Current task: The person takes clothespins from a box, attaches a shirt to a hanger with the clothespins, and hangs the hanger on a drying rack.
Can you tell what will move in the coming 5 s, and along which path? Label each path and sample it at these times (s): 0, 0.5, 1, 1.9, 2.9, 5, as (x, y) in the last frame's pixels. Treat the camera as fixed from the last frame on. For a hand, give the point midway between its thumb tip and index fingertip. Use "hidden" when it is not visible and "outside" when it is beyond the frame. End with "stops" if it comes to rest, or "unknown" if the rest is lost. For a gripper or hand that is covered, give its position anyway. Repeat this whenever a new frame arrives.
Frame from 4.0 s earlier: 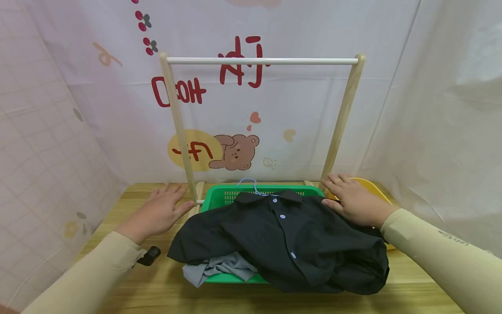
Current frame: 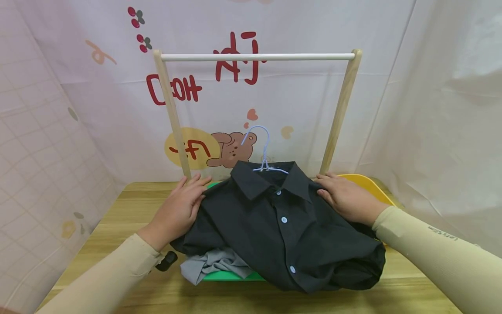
right hand: (317, 187) (319, 184) (320, 183) (323, 179) (336, 170) (361, 226)

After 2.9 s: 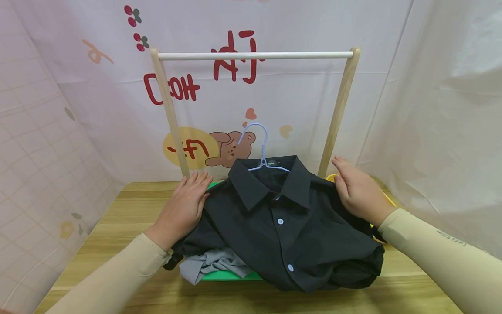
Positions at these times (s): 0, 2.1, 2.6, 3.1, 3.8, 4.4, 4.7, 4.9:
yellow clothespin: hidden hidden hidden hidden (357, 190) (353, 187) (350, 184) (350, 183)
right hand: (335, 169) (359, 224) unknown

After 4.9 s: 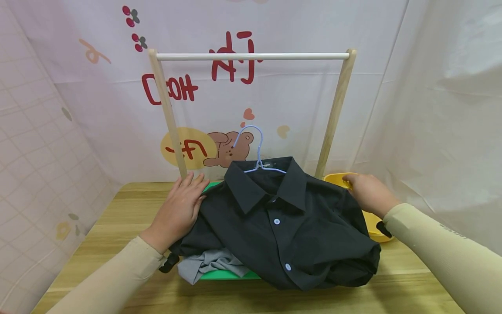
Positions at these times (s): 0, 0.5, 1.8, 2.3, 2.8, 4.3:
yellow clothespin: (347, 182) (345, 177) (335, 167) (326, 165) (315, 165) (259, 175)
right hand: (346, 187) (343, 180) (332, 168) (324, 166) (313, 166) (259, 177)

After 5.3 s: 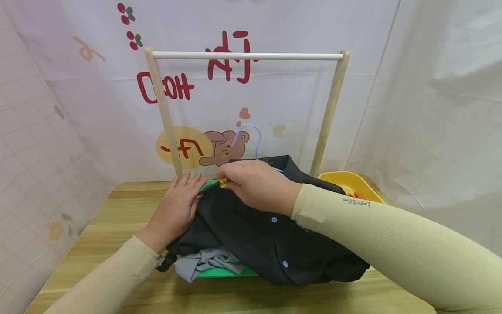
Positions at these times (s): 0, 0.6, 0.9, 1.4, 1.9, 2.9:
yellow clothespin: (224, 182) (215, 189) (215, 189) (216, 188) (215, 186) (212, 183)
right hand: (223, 185) (215, 191) (215, 192) (215, 190) (217, 188) (296, 154)

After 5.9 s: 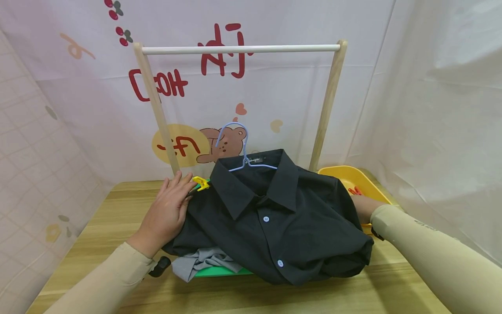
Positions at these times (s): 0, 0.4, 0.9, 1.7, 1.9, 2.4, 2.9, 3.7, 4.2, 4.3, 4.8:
yellow clothespin: hidden hidden hidden (353, 184) (353, 177) (343, 162) (323, 161) (316, 165) (312, 173) (311, 175) (308, 178)
right hand: (340, 216) (339, 217) (348, 204) (351, 182) (351, 179) (339, 164) (324, 167) (319, 171) (314, 178) (313, 179) (310, 184)

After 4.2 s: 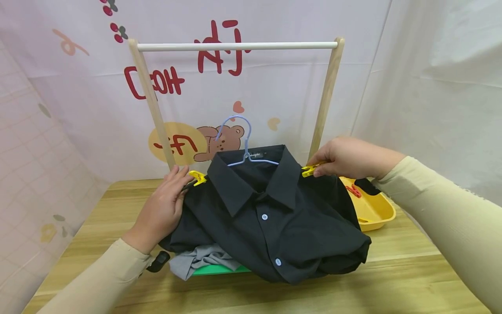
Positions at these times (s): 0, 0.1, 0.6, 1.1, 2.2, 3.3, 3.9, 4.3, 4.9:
black button-up shirt: (267, 217) (266, 217) (267, 219) (267, 217) (267, 216) (269, 214) (271, 213) (275, 210) (280, 208)
light blue wire hanger: (246, 152) (247, 153) (251, 155) (248, 152) (246, 150) (246, 148) (251, 147) (259, 142) (274, 137)
yellow clothespin: (198, 178) (197, 178) (200, 178) (199, 177) (198, 175) (199, 174) (203, 171) (211, 163) (226, 156)
yellow clothespin: (310, 170) (309, 172) (306, 175) (311, 168) (312, 167) (313, 166) (318, 163) (325, 162) (338, 161)
right hand: (313, 175) (311, 176) (308, 182) (302, 172) (308, 170) (315, 164) (314, 165) (320, 164) (334, 161)

